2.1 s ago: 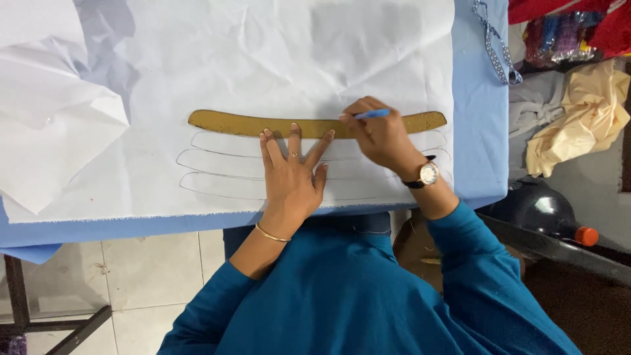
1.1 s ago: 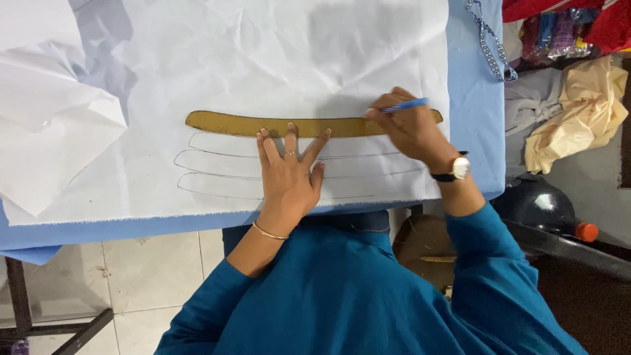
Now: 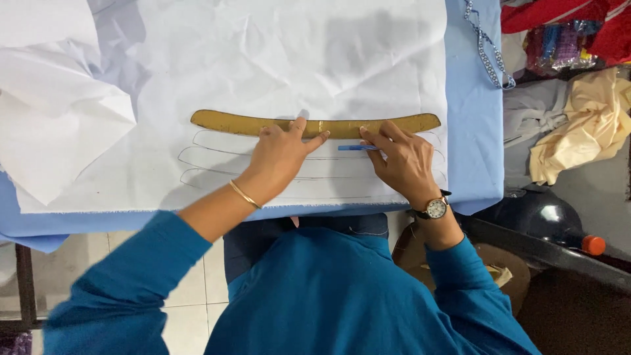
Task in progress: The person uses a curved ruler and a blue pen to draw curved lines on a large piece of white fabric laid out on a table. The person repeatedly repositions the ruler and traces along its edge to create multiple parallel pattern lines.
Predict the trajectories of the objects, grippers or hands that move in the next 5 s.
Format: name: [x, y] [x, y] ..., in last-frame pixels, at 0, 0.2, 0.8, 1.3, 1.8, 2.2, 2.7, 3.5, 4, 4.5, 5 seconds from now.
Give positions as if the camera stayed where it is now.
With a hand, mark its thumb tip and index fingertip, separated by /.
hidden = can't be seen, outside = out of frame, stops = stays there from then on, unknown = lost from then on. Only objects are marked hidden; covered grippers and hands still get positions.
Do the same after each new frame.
blue pen: [362, 148] [364, 147] [365, 148] [366, 147] [399, 128] [348, 147] [346, 145] [332, 144] [294, 146] [307, 143] [380, 132]
left hand: [288, 154]/[322, 139] [288, 143]/[316, 145] [283, 124]/[316, 139] [285, 117]/[306, 134] [282, 112]/[317, 142] [278, 120]/[326, 139] [281, 118]/[326, 138] [280, 121]/[313, 135] [292, 133]/[307, 137] [295, 129]/[314, 132] [274, 114]/[331, 139]
right hand: [369, 142]/[365, 139] [370, 143]/[368, 140] [370, 145]/[370, 143] [372, 147]/[371, 143] [383, 126]/[366, 124] [323, 149]/[330, 147] [324, 145]/[329, 145] [310, 145]/[315, 142] [279, 147]/[280, 144] [289, 143]/[294, 139] [360, 133]/[364, 133]

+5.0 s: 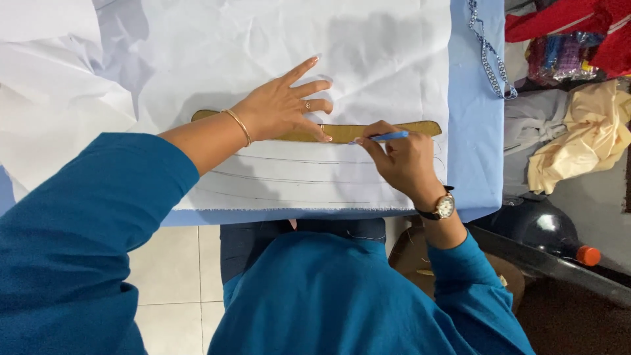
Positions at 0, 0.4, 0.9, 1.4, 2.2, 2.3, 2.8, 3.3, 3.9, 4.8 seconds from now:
blue pen: [381, 137] [377, 137] [345, 149] [406, 140] [397, 142] [398, 144] [397, 143] [396, 141] [391, 137] [421, 155]
left hand: [275, 115]/[331, 142] [281, 112]/[331, 141] [283, 115]/[326, 140] [277, 110]/[331, 140] [283, 116]/[328, 143] [283, 117]/[330, 142] [302, 124]/[332, 134] [339, 118]/[354, 128] [335, 112]/[358, 126] [336, 120]/[374, 140]
right hand: [360, 138]/[364, 138] [355, 138]/[359, 139] [327, 147]/[331, 146] [385, 138]/[390, 141] [403, 140]/[401, 138] [402, 141]/[400, 139] [402, 142]/[401, 141] [401, 142]/[399, 139] [392, 136]/[392, 134] [407, 147]/[408, 152]

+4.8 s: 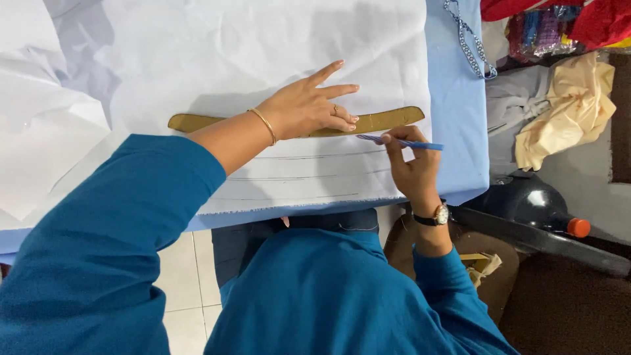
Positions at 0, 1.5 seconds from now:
blue pen: [401, 142] [443, 120]
left hand: [316, 113]/[355, 131] [305, 107]/[359, 130]
right hand: [387, 136]/[388, 140] [428, 112]/[427, 122]

